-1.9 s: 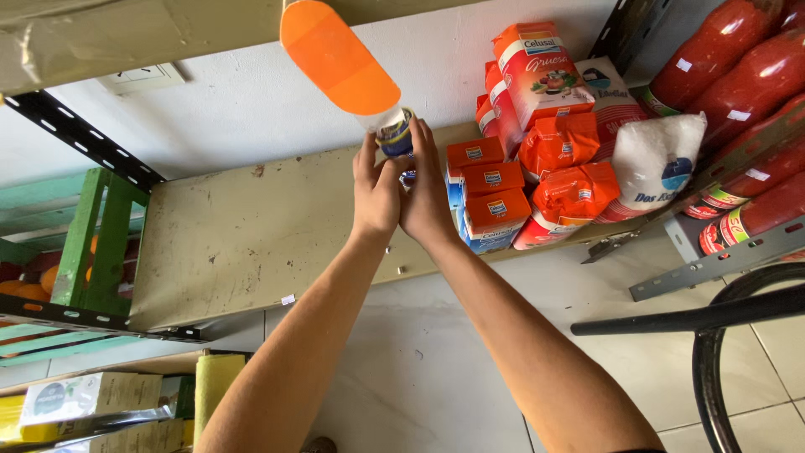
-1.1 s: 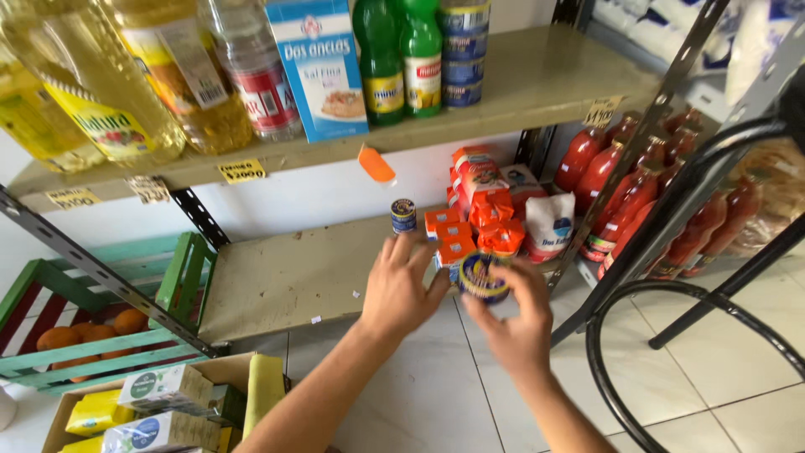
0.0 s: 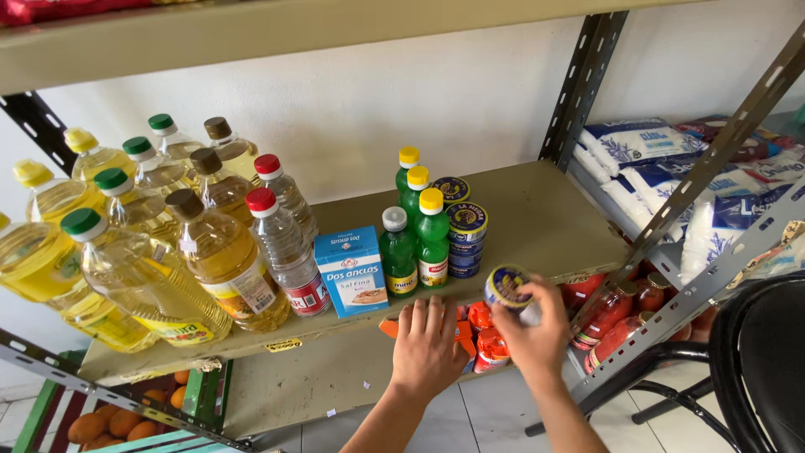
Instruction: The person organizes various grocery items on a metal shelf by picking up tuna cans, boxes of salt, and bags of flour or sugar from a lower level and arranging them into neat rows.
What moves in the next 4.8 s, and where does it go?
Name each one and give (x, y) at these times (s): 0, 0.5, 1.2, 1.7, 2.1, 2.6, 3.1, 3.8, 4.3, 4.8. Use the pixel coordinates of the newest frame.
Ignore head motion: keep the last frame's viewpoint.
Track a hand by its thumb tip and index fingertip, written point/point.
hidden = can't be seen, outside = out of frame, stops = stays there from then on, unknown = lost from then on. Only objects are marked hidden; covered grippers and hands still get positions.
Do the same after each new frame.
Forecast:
blue tuna can: (509, 289) (476, 284) (468, 270) (467, 268) (466, 269) (468, 276) stops
blue tuna can: (410, 317) (410, 317) (410, 317) (410, 317) (410, 317) (410, 317) (410, 317) (411, 311) (454, 433) (498, 294)
left hand: (458, 343)/(450, 300) (462, 346)/(450, 299) (463, 355)/(450, 298) (463, 354)/(450, 298) (462, 354)/(449, 298) (449, 386)/(448, 345) (416, 400)/(399, 372) (417, 318)/(401, 297) (440, 445)/(442, 421) (452, 348)/(457, 319)
right hand: (500, 306)/(521, 294) (462, 301)/(494, 275) (452, 288)/(483, 261) (452, 286)/(480, 259) (449, 287)/(482, 261) (473, 374)/(488, 357) (427, 399)/(426, 378) (407, 335)/(417, 304) (448, 442)/(458, 428) (485, 304)/(513, 281)

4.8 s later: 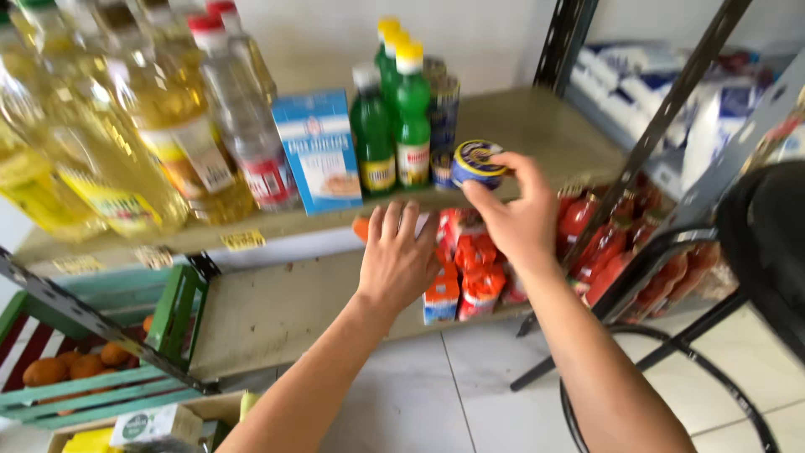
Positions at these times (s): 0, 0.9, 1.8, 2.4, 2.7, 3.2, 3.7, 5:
blue tuna can: (478, 164) (446, 158) stops
blue tuna can: (392, 261) (392, 261) (392, 261) (388, 260) (399, 322) (466, 371) (470, 132) hidden
left hand: (429, 251)/(434, 214) (426, 258)/(427, 225) (388, 301)/(375, 277) (392, 273)/(379, 256) (389, 333)/(384, 313) (435, 376)/(440, 348) (457, 240)/(463, 206) (393, 391)/(387, 363)
right hand: (465, 184)/(496, 156) (474, 203)/(494, 185) (401, 298)/(402, 277) (385, 285)/(399, 255) (393, 337)/(404, 313) (459, 387)/(474, 365) (457, 154)/(482, 127) (416, 374)/(417, 366)

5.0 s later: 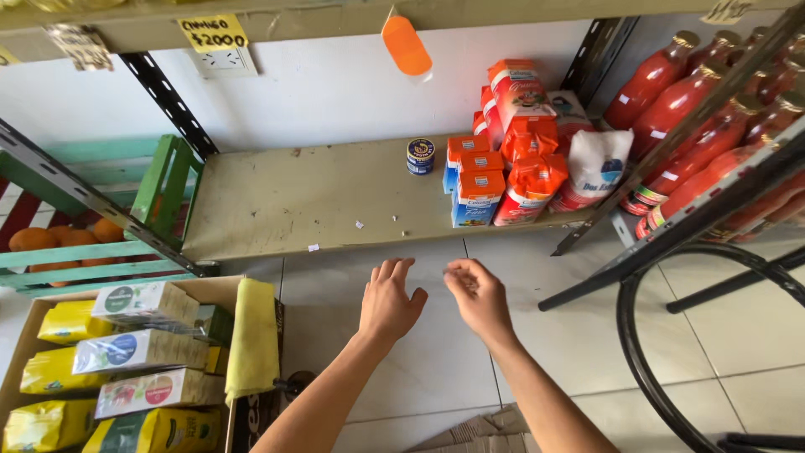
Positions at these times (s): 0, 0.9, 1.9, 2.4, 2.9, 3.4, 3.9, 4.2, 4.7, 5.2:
blue tuna can: (420, 151) (420, 146) (625, 156) outside outside outside stops
blue tuna can: (420, 167) (420, 167) (420, 167) (420, 167) (420, 167) (420, 167) (420, 167) (419, 167) (417, 219) (497, 240)
left hand: (416, 295)/(410, 264) (423, 155)/(420, 154) (521, 201)/(513, 160) (494, 57)/(507, 7) (504, 46)/(503, 20) (407, 234)/(414, 204) (409, 219)/(402, 189) (414, 190)/(396, 161) (416, 235)/(400, 210) (476, 273)/(469, 218)
right hand: (447, 277)/(448, 268) (416, 187)/(425, 150) (579, 187)/(630, 162) outside outside (455, 220)/(460, 214) (420, 218)/(417, 197) (411, 205)/(423, 171) (411, 243)/(428, 213) (484, 261)/(510, 227)

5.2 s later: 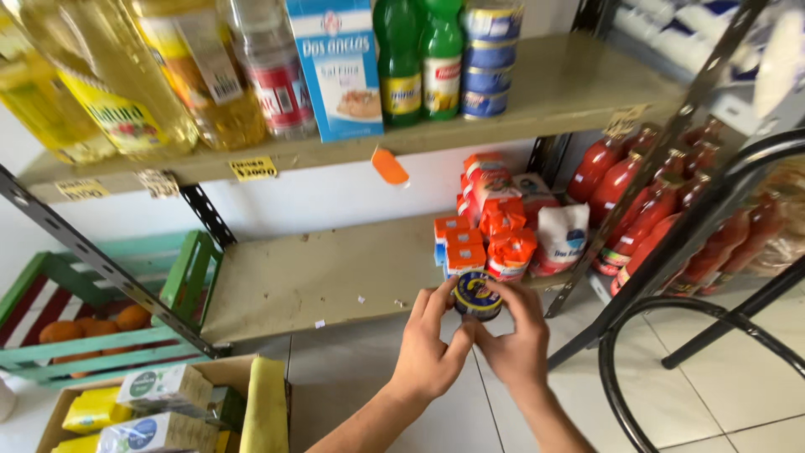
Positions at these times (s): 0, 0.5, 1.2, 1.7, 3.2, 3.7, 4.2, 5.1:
blue tuna can: (477, 294) (536, 5) outside outside outside stops
orange and blue Celusal salt box: (464, 259) (464, 259) (464, 259) (464, 259) (464, 259) (464, 259) (464, 267) (488, 315)
left hand: (465, 323)/(455, 279) (498, 181)/(494, 145) (500, 184)/(478, 138) (503, 178)/(477, 145) (498, 196)/(475, 148) (468, 253)/(474, 211) (469, 293)/(447, 267) (484, 353)/(469, 319)
right hand: (472, 315)/(490, 284) (523, 42)/outside outside outside outside (484, 286)/(492, 268) (466, 302)/(484, 272) (485, 348)/(514, 320)

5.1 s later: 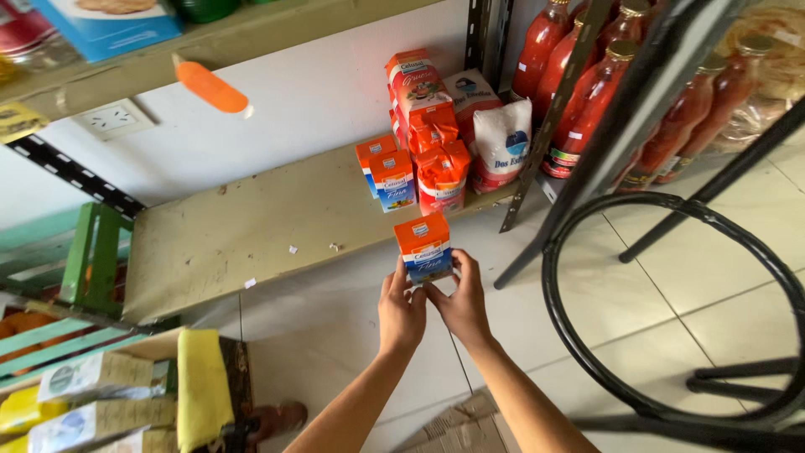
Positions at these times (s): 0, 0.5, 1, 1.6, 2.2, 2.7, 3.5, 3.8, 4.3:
orange and blue Celusal salt box: (425, 248) (477, 54) outside outside outside stops
orange-red Celusal salt bag: (441, 176) (441, 176) (441, 176) (441, 176) (441, 176) (442, 178) (459, 242) (456, 207) (469, 186)
left hand: (420, 292)/(402, 257) (440, 164)/(409, 83) outside outside (424, 259)/(401, 211) (443, 214)/(419, 182) (456, 302)/(431, 252) (453, 269)/(434, 219) (442, 233)/(441, 203)
right hand: (422, 286)/(452, 250) (442, 145)/(530, 60) outside outside (452, 221)/(472, 193) (430, 211)/(463, 170) (437, 275)/(477, 236) (437, 243)/(478, 210) (436, 206)/(488, 181)

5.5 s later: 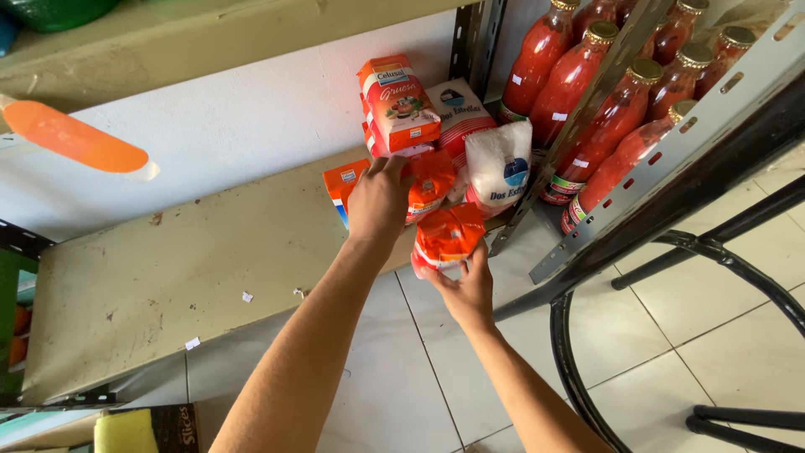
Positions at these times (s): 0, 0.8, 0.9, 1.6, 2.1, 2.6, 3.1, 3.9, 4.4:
orange-red Celusal salt bag: (447, 242) (471, 306) (471, 309) (468, 330) (472, 327) (487, 299) hidden outside outside
orange-red Celusal salt bag: (428, 184) (425, 224) (427, 223) (436, 198) (430, 202) (430, 202) hidden hidden hidden
left hand: (411, 178)/(406, 165) (406, 193)/(402, 192) (408, 193)/(404, 182) (429, 218)/(406, 162) (434, 231)/(417, 167) (454, 412)/(446, 369) unknown
right hand: (418, 266)/(472, 226) (437, 341)/(486, 289) (436, 342)/(484, 292) (437, 361)/(476, 312) (441, 360)/(485, 308) (443, 352)/(507, 294) unknown

